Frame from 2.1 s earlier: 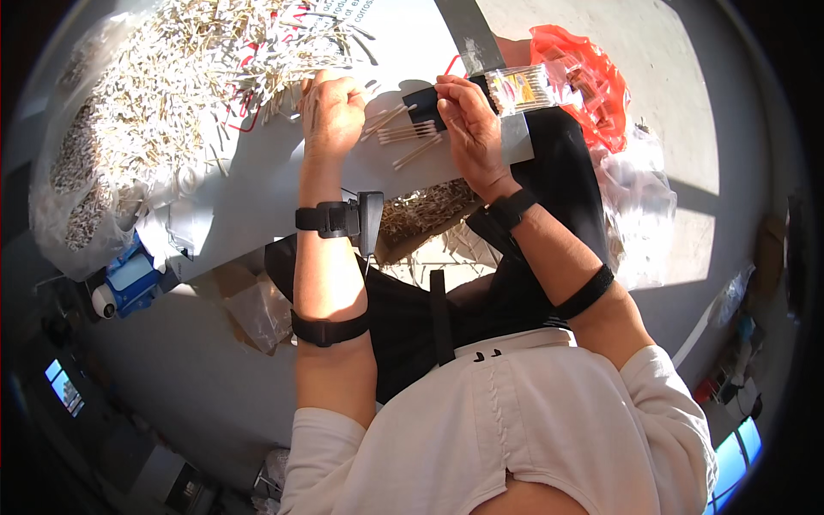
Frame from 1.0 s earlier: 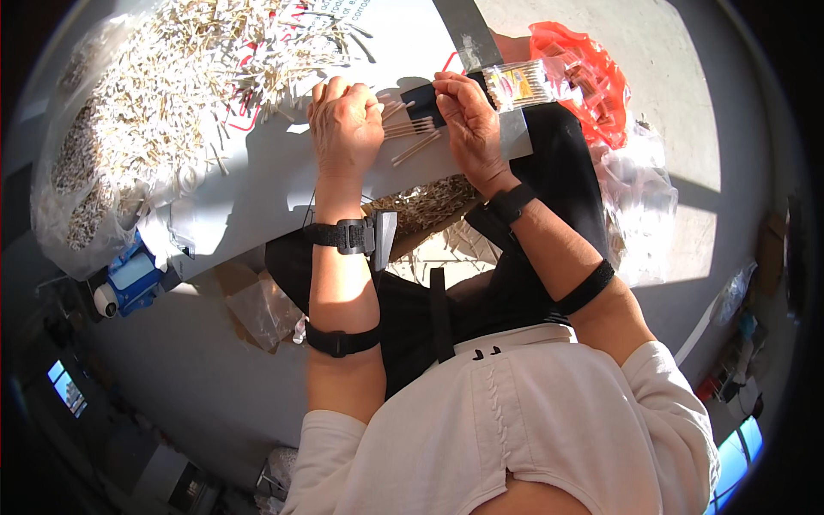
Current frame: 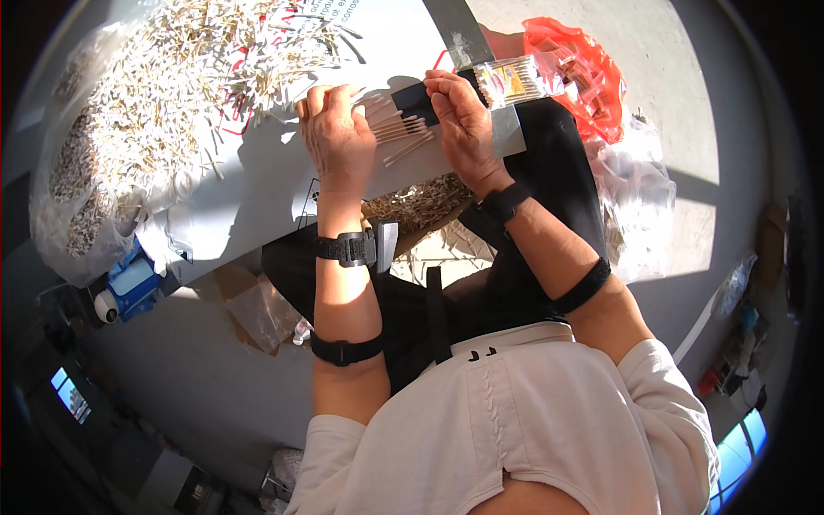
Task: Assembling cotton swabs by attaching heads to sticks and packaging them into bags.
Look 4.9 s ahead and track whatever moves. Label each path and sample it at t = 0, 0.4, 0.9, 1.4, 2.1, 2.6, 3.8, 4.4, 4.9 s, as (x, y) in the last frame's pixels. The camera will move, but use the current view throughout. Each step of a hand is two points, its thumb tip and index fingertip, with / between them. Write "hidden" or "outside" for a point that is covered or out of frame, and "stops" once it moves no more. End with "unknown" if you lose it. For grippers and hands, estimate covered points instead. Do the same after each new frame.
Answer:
left hand: (359, 111)/(360, 97) (362, 120)/(365, 106) (347, 112)/(349, 108) (317, 131)/(321, 122) (331, 131)/(331, 114) (334, 122)/(321, 98) (407, 155)/(382, 103) (422, 134)/(373, 85) (439, 148)/(386, 97)
right hand: (433, 96)/(426, 86) (434, 101)/(425, 88) (426, 103)/(421, 92) (427, 103)/(418, 91) (430, 99)/(420, 91) (422, 103)/(412, 86) (452, 89)/(437, 71) (435, 88)/(420, 70) (438, 122)/(437, 118)

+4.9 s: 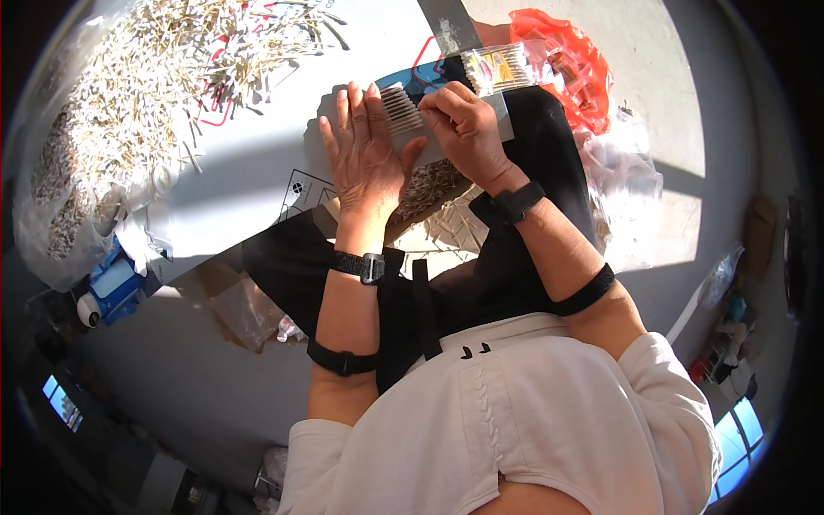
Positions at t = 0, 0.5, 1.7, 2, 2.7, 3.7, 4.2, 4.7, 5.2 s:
right hand: (424, 109)/(423, 106) (420, 122)/(422, 119) (415, 108)/(410, 100) (416, 107)/(410, 98) (399, 88)/(401, 84) (401, 81)/(400, 74) (411, 81)/(407, 56) (413, 90)/(401, 61) (387, 82)/(389, 74)

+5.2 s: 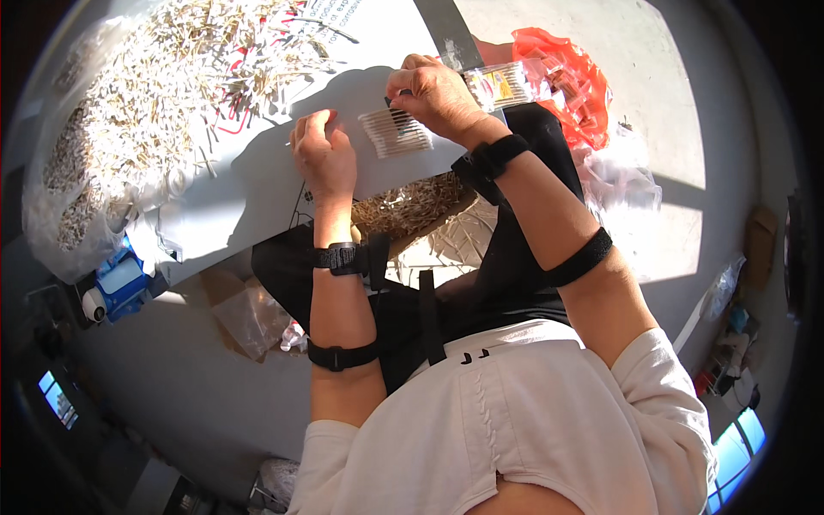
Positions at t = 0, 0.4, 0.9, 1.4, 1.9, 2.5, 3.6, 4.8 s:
left hand: (334, 130)/(331, 113) (299, 109)/(297, 98) (350, 99)/(350, 92) (352, 104)/(343, 81) (417, 150)/(382, 93) (426, 155)/(389, 103) unknown
right hand: (396, 98)/(398, 91) (390, 89)/(393, 81) (431, 188)/(434, 182) (422, 97)/(417, 70) (422, 128)/(412, 84) (438, 146)/(425, 123) (431, 138)/(434, 136) (425, 97)/(422, 77)

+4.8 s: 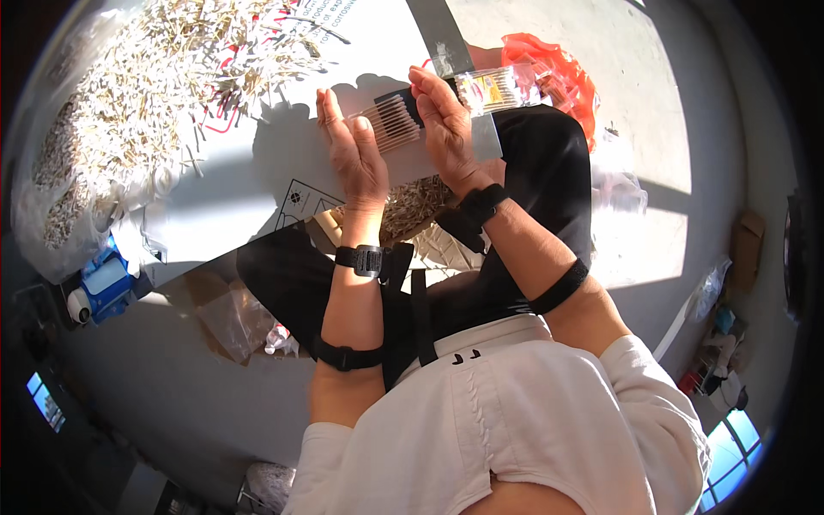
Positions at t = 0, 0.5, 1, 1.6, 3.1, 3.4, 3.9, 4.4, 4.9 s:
bunch of wooden cotton swabs: (389, 124) (417, 108) (428, 109) (427, 106) hidden (447, 100) stops
clear plastic swab packet with yellow label: (491, 90) (491, 90) (491, 90) (479, 92) (468, 95) (468, 94) (467, 95) (467, 95) (483, 95)
left hand: (382, 119)/(340, 87) (386, 89)/(362, 66) (443, 132)/(405, 78) (440, 132)/(403, 83) unknown
right hand: (414, 100)/(412, 80) (435, 83)/(426, 64) (439, 134)/(425, 85) (487, 87)/(487, 52) (480, 93)/(470, 69) (481, 94)/(472, 69) (479, 95)/(470, 69) (480, 94)/(470, 71) (525, 74)/(516, 67)

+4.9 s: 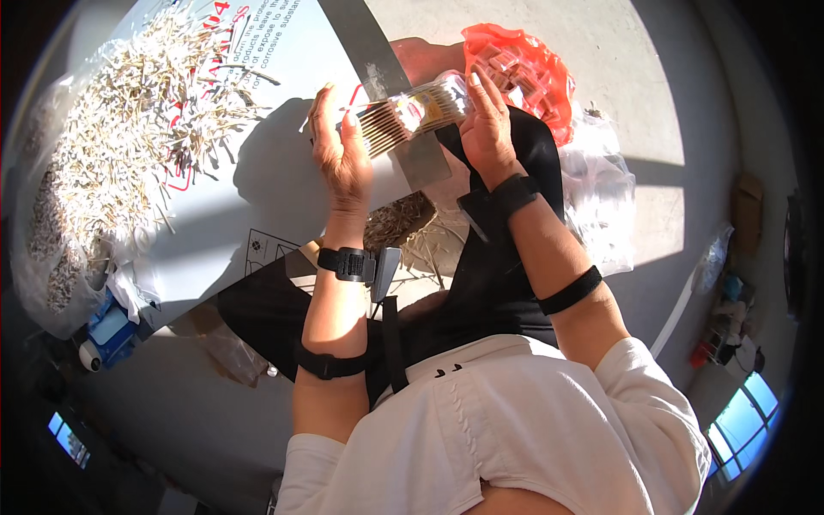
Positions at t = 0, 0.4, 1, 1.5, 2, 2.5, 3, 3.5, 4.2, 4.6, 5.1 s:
bunch of wooden cotton swabs: (381, 127) (382, 126) (376, 127) (381, 126) (377, 129) (381, 127) (394, 121) (396, 120) (410, 115) hidden hidden
clear plastic swab packet with yellow label: (431, 106) (425, 107) (421, 109) (419, 112) (414, 114) (413, 112) (427, 106) (420, 109) (420, 110) (425, 107) (435, 103)
left hand: (350, 111)/(334, 85) (363, 109)/(346, 83) (339, 110)/(332, 83) (363, 109)/(360, 92) (349, 103)/(337, 80) (334, 99)/(329, 78) (347, 93)/(342, 75) (352, 101)/(346, 75) (362, 131)/(355, 108) (361, 132)/(358, 110) (351, 129)/(358, 113)
right hand: (472, 76)/(465, 67) (449, 78)/(442, 69) (438, 83)/(435, 72) (434, 86)/(434, 75) (426, 87)/(431, 75) (424, 89)/(428, 78) (433, 87)/(437, 73) (443, 73)/(428, 65) (434, 92)/(436, 71) stops

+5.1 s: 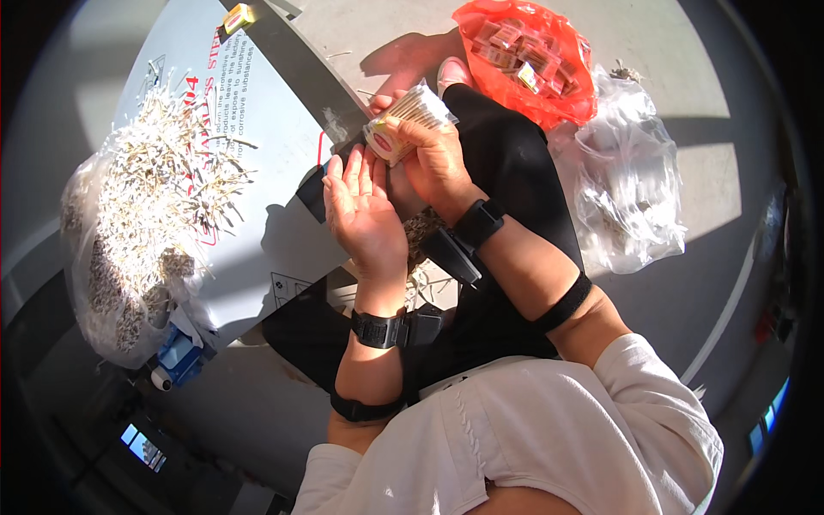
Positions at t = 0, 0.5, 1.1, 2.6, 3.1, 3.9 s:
clear plastic swab packet with yellow label: (406, 124) (404, 120) (407, 121) (406, 125) (417, 112) (367, 202)
left hand: (319, 180)/(337, 150) (326, 169)/(357, 147) (320, 156)/(347, 136) (341, 155)/(325, 128) (347, 152)/(344, 119) (352, 230)/(349, 233)
right hand: (393, 117)/(398, 92) (389, 113)/(394, 91) (392, 113)/(394, 91) (424, 92)/(420, 78) (418, 93)/(423, 75) (371, 186)/(370, 184)

